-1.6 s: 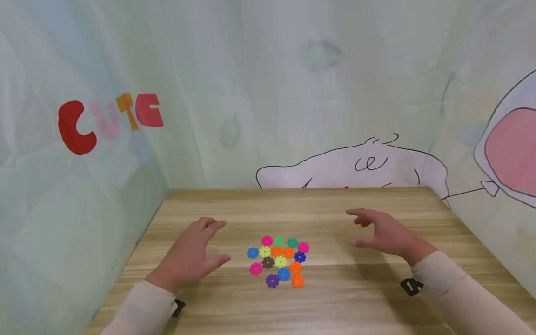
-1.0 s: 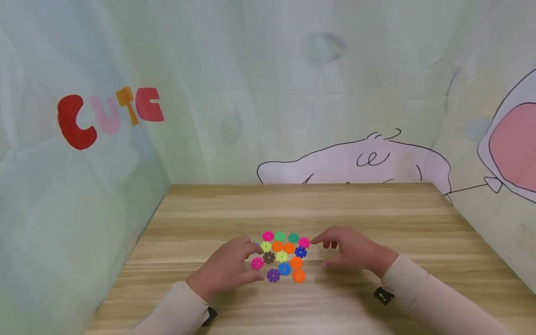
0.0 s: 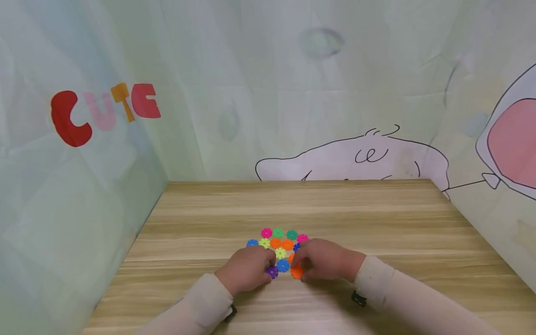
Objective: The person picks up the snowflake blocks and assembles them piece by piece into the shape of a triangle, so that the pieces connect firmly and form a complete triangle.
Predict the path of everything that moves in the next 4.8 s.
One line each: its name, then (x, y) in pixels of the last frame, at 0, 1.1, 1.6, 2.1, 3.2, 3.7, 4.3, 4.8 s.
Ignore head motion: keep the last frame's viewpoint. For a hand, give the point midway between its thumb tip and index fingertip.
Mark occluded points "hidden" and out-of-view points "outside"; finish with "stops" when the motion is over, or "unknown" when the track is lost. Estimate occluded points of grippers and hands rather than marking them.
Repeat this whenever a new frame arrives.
purple snowflake block: (272, 272) (268, 270) (268, 247) (265, 234) (267, 239) stops
orange snowflake block: (296, 273) (300, 270) (291, 251) (283, 234) (280, 239) stops
left hand: (262, 273) (260, 270) (258, 246) (255, 234) (257, 243) stops
right hand: (288, 271) (290, 269) (278, 249) (272, 234) (269, 240) (270, 240) (283, 251) (289, 259)

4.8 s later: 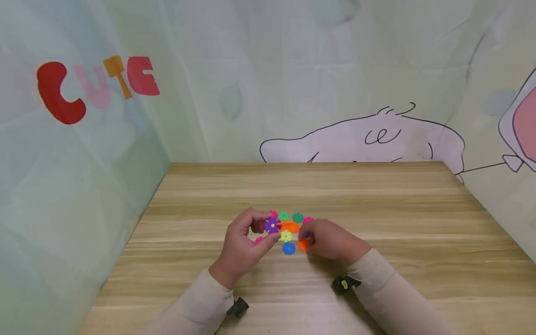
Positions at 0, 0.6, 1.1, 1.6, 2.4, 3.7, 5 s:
purple snowflake block: (272, 225) (268, 221) (268, 220) (271, 224) (260, 232) stops
orange snowflake block: (286, 224) (281, 219) (281, 218) (283, 222) (271, 229) (269, 229) (266, 228)
orange snowflake block: (303, 246) (299, 222) (297, 216) (295, 221) (283, 226) stops
light blue snowflake block: (289, 248) (289, 248) (289, 248) (289, 248) (289, 248) (295, 253) (294, 224)
right hand: (295, 244) (286, 223) (285, 217) (282, 221) (274, 222) (284, 255) (285, 223)

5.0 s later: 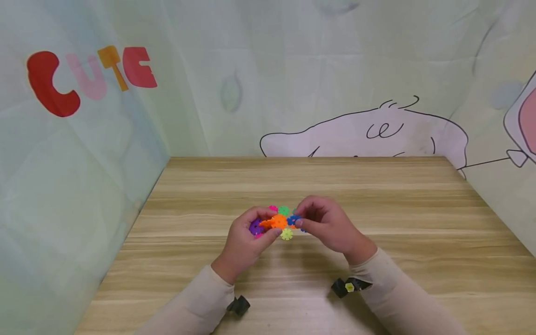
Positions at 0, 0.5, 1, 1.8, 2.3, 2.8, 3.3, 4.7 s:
purple snowflake block: (256, 227) (258, 226) (258, 225) (257, 224) (258, 225) (256, 223) (256, 224) (249, 198)
orange snowflake block: (266, 223) (268, 222) (268, 222) (267, 221) (268, 222) (266, 220) (265, 220) (257, 206)
orange snowflake block: (279, 221) (279, 221) (281, 221) (278, 220) (280, 221) (278, 219) (277, 218) (265, 214)
light blue snowflake block: (294, 220) (292, 219) (292, 220) (292, 218) (293, 219) (290, 217) (289, 216) (272, 222)
dark blue snowflake block: (303, 230) hidden hidden (305, 227) (311, 233) (307, 217) (302, 213) (280, 230)
left hand: (270, 222) (271, 222) (272, 222) (269, 221) (270, 222) (269, 219) (269, 219) (244, 198)
right hand: (285, 219) (284, 219) (284, 219) (293, 227) (300, 233) (294, 217) (292, 212) (273, 231)

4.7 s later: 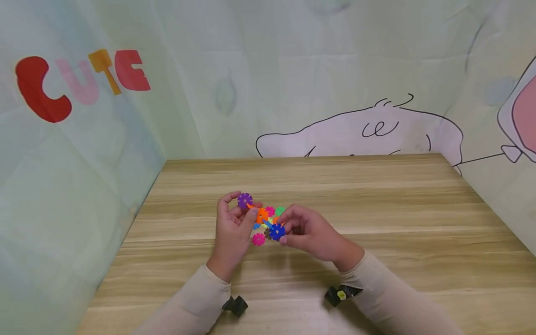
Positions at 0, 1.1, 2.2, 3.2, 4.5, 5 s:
purple snowflake block: (245, 200) (260, 203) (274, 212) (277, 216) (266, 207) (264, 205)
orange snowflake block: (253, 207) (261, 214) (272, 222) (274, 225) (266, 217) (264, 214)
orange snowflake block: (261, 216) (262, 227) (272, 233) (274, 237) (267, 231) (266, 228)
light blue snowflake block: (268, 223) hidden hidden hidden hidden (259, 241)
dark blue snowflake block: (276, 232) (257, 248) (262, 254) (264, 258) (260, 253) (260, 250)
pink snowflake block: hidden (308, 221) (288, 216) (287, 219) (279, 210) (276, 207)
yellow snowflake block: (284, 235) (284, 235) (284, 235) (284, 235) (298, 246) (292, 221)
left hand: (240, 200) (252, 201) (266, 211) (270, 216) (259, 206) (257, 204)
right hand: (270, 232) (297, 224) (277, 217) (277, 219) (288, 245) (281, 220)

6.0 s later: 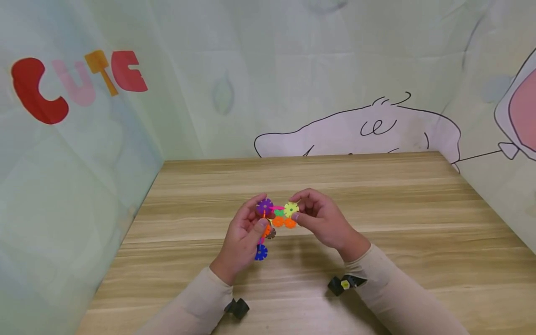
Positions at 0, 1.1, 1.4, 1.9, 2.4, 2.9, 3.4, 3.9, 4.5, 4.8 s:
purple snowflake block: (265, 207) (265, 208) (260, 214) (254, 217) (254, 218) (254, 218) (252, 219) (253, 221) stops
orange snowflake block: (267, 230) (268, 233) (267, 237) (263, 243) (263, 243) (262, 243) (261, 243) (261, 245) (263, 248) (263, 249)
light blue snowflake block: hidden (264, 243) (263, 251) hidden hidden hidden (259, 255) stops
dark blue snowflake block: (260, 252) (264, 253) (263, 261) (261, 264) (261, 265) (261, 265) (260, 264) (261, 267) stops
pink snowflake block: (278, 208) (277, 210) (272, 215) (266, 217) (266, 218) (265, 217) (264, 217) (265, 219) (266, 222) (267, 223)
yellow snowflake block: (291, 209) (288, 211) (283, 215) (277, 216) (277, 216) (276, 216) (275, 215) (276, 217) stops
orange snowflake block: (290, 222) (290, 222) (290, 222) (290, 222) (293, 227) (298, 240) (293, 217) (291, 213) (291, 218) (290, 220)
left hand: (258, 205) (259, 208) (256, 211) (253, 213) (257, 212) (257, 212) (258, 213) (259, 214) (262, 220) (262, 220)
right hand: (280, 209) (278, 210) (274, 213) (281, 217) (283, 231) (290, 238) (280, 216) (280, 213) (279, 219) (279, 220)

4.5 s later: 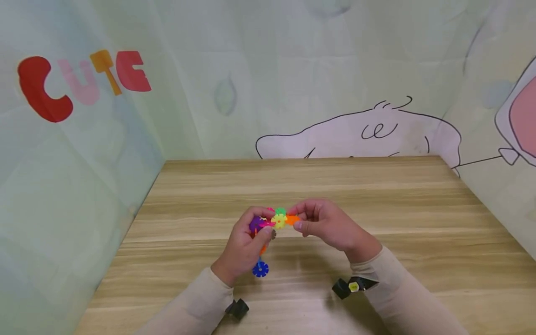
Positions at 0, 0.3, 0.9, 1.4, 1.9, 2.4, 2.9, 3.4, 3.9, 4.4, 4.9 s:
purple snowflake block: (256, 224) (256, 225) (249, 219) (250, 219) (251, 220) (251, 220) (247, 219) stops
pink snowflake block: (267, 223) (268, 224) (262, 217) (263, 217) (263, 218) (263, 217) (259, 217) stops
yellow snowflake block: (279, 221) (279, 221) (272, 213) (273, 215) (274, 216) (273, 215) (269, 213) stops
orange snowflake block: (292, 220) (291, 221) (285, 213) (285, 214) (287, 215) (286, 215) (282, 213) (280, 212) (282, 212) (279, 212) (279, 216)
teal green snowflake block: (295, 215) (295, 215) (295, 215) (295, 215) (297, 220) (299, 231) (297, 206) (294, 207) (293, 208) stops
left hand: (263, 220) (263, 220) (256, 213) (257, 214) (257, 214) (257, 213) (254, 213) (252, 212) (253, 215) stops
right hand: (280, 220) (279, 221) (283, 203) (284, 208) (288, 221) (289, 231) (287, 205) (285, 205) (284, 207) stops

